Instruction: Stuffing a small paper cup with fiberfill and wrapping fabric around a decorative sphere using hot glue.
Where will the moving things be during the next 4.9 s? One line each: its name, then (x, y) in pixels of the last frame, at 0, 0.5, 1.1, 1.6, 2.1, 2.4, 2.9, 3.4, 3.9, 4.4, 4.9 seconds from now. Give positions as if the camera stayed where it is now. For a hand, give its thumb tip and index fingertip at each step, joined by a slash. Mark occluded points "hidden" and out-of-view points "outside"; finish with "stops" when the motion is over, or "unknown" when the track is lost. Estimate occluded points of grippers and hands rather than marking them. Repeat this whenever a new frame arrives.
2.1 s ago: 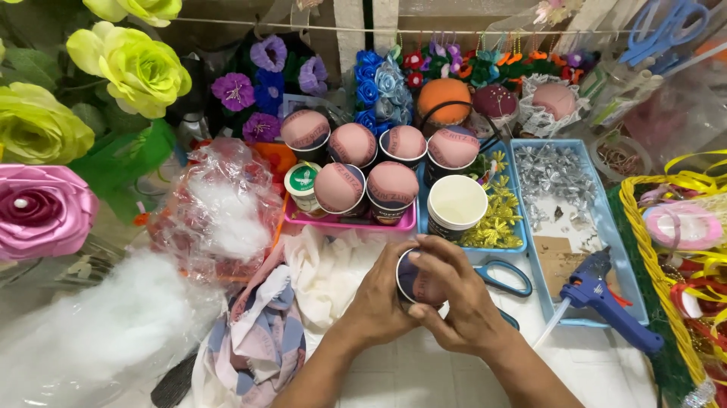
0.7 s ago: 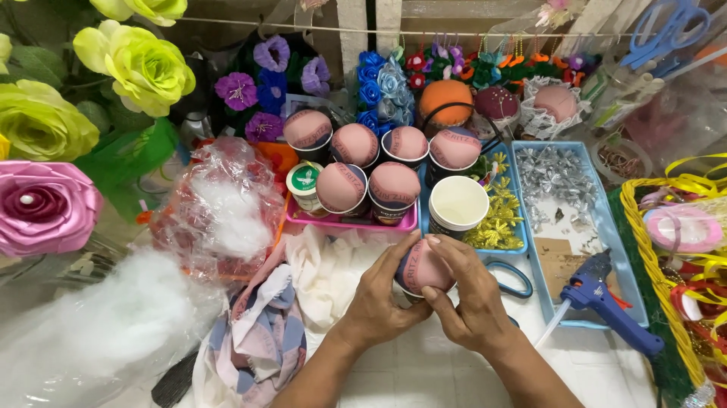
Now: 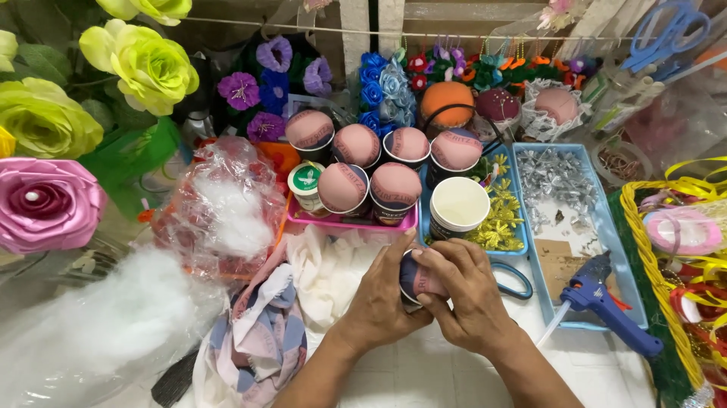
paper cup with pink fabric ball: (423, 278) (425, 279) (411, 267) (428, 281) (423, 276) (423, 278) (417, 267) stops
left hand: (437, 301)/(412, 234) (431, 302)/(421, 240) (435, 293)/(383, 225) (445, 313)/(412, 244) (440, 309)/(414, 246) (442, 308)/(413, 250) (443, 302)/(410, 237) (437, 300)/(397, 226) (434, 300)/(417, 245) (439, 303)/(411, 241) (441, 304)/(405, 226)
right hand: (421, 293)/(417, 252) (423, 289)/(414, 261) (460, 291)/(469, 235) (427, 314)/(429, 249) (428, 313)/(432, 239) (418, 303)/(426, 247) (458, 287)/(442, 230) (428, 300)/(436, 237) (427, 296)/(430, 244) (421, 302)/(423, 248) (483, 294)/(461, 232)

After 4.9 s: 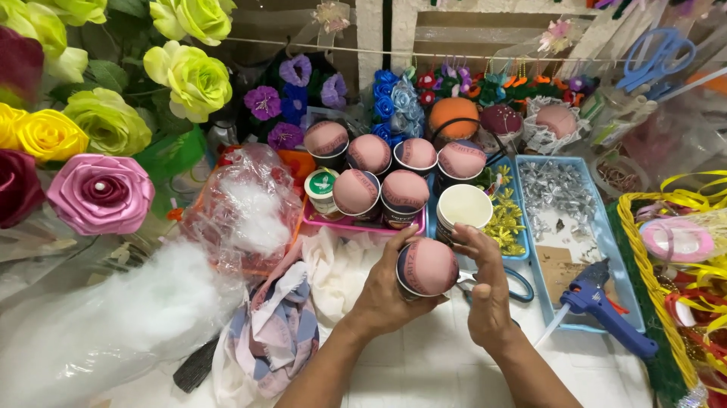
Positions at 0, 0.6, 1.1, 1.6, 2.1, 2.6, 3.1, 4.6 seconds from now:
paper cup with pink fabric ball: (426, 269) (436, 284) (435, 284) (433, 285) (435, 279) (427, 275) (425, 274) (424, 266)
left hand: (446, 300)/(414, 227) (446, 308)/(434, 253) (446, 298)/(431, 249) (454, 305)/(434, 252) (455, 309)/(432, 247) (443, 293)/(427, 245) (440, 296)/(426, 243) (444, 308)/(420, 228)
right hand: (485, 287)/(465, 233) (492, 306)/(471, 245) (454, 313)/(441, 258) (435, 309)/(433, 255) (461, 306)/(445, 244) (423, 304)/(428, 254) (422, 290)/(420, 254) (495, 268)/(453, 224)

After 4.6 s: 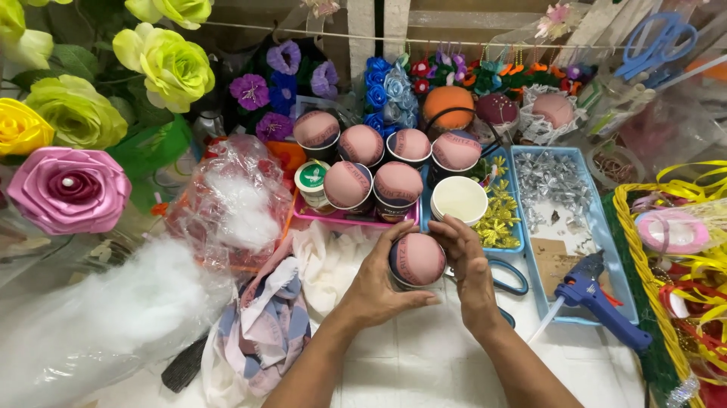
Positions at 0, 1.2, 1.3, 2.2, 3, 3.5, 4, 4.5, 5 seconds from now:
left hand: (438, 304)/(413, 222) (422, 276)/(424, 242) (422, 276)/(423, 241) (417, 270)/(416, 243) stops
right hand: (490, 262)/(447, 217) (497, 269)/(464, 221) (499, 269)/(468, 221) (468, 277)/(449, 236) (440, 274)/(422, 239) (438, 270)/(420, 238) (442, 268)/(417, 235) stops

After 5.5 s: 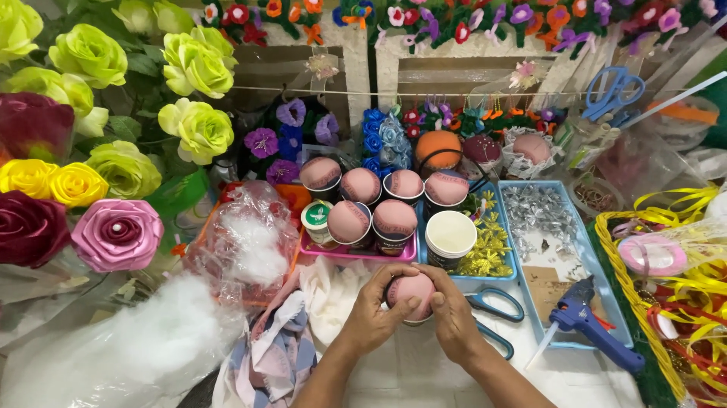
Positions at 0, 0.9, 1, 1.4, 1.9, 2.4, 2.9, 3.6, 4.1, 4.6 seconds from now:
paper cup with pink fabric ball: (410, 296) (412, 296) (414, 296) (416, 297) (419, 295) (419, 298) (420, 298) (426, 307) (432, 312) (425, 311)
blue hot glue gun: (583, 318) (583, 318) (583, 318) (583, 318) (584, 319) (578, 316) (590, 338) (513, 377) (523, 377) (526, 361)
left hand: (418, 298)/(417, 274) (419, 298)/(418, 274) (420, 298)/(419, 275) (418, 300)/(418, 275) (421, 300)/(421, 274) (423, 303)/(425, 277) (426, 313)/(429, 279) (432, 325)/(437, 292) (437, 326)/(443, 298) (429, 350)/(426, 292)
right hand: (436, 293)/(413, 267) (438, 295)/(418, 265) (442, 296)/(423, 263) (466, 376)/(455, 333) (615, 366)/(623, 346) (600, 349)/(611, 319) (594, 367)/(601, 337) (518, 406)/(514, 382) (534, 406)/(534, 393) (533, 385)/(532, 384)

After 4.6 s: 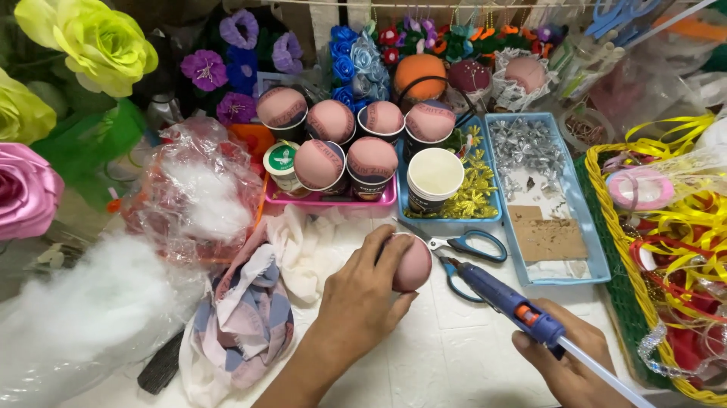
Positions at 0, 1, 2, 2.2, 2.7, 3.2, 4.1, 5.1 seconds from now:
blue hot glue gun: (510, 304) (472, 284) (464, 271) (464, 270) (464, 270) (482, 276) (468, 279) (485, 285)
left hand: (411, 301)/(408, 241) (407, 295)/(406, 255) (402, 289)/(398, 259) (400, 285)/(398, 261) (398, 290)/(399, 263) (398, 292)/(395, 271) (400, 290)/(397, 265) (427, 286)/(392, 257)
right hand: (517, 329)/(515, 326) (476, 309)/(475, 299) (471, 295)/(467, 279) (471, 294)/(478, 300) (470, 294)/(480, 300) (490, 300)/(492, 294) (472, 305)/(492, 306) (491, 309)/(501, 316)

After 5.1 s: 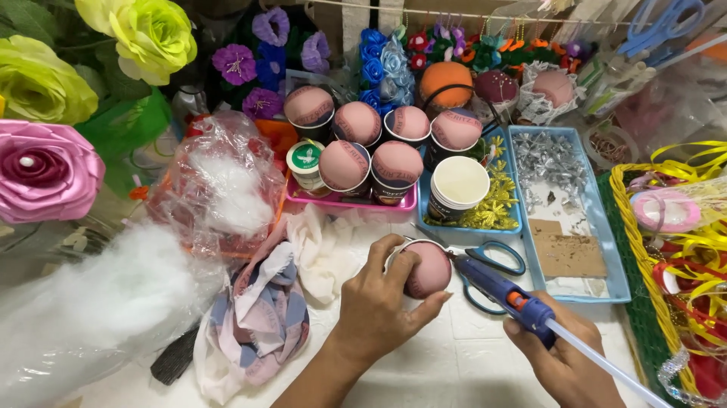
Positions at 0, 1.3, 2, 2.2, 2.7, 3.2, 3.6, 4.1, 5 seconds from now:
blue hot glue gun: (504, 295) (493, 295) stops
left hand: (447, 292)/(414, 261) (416, 300)/(435, 256) (410, 295)/(429, 270) (410, 295)/(426, 273) (412, 298)/(424, 278) (414, 298)/(419, 283) stops
right hand: (509, 320)/(518, 328) (496, 319)/(494, 308) (494, 318)/(491, 305) (493, 314)/(496, 311) (493, 315)/(511, 327) (496, 316)/(506, 316) (493, 318)/(506, 323) (489, 322)/(496, 304) (492, 316)/(500, 313)

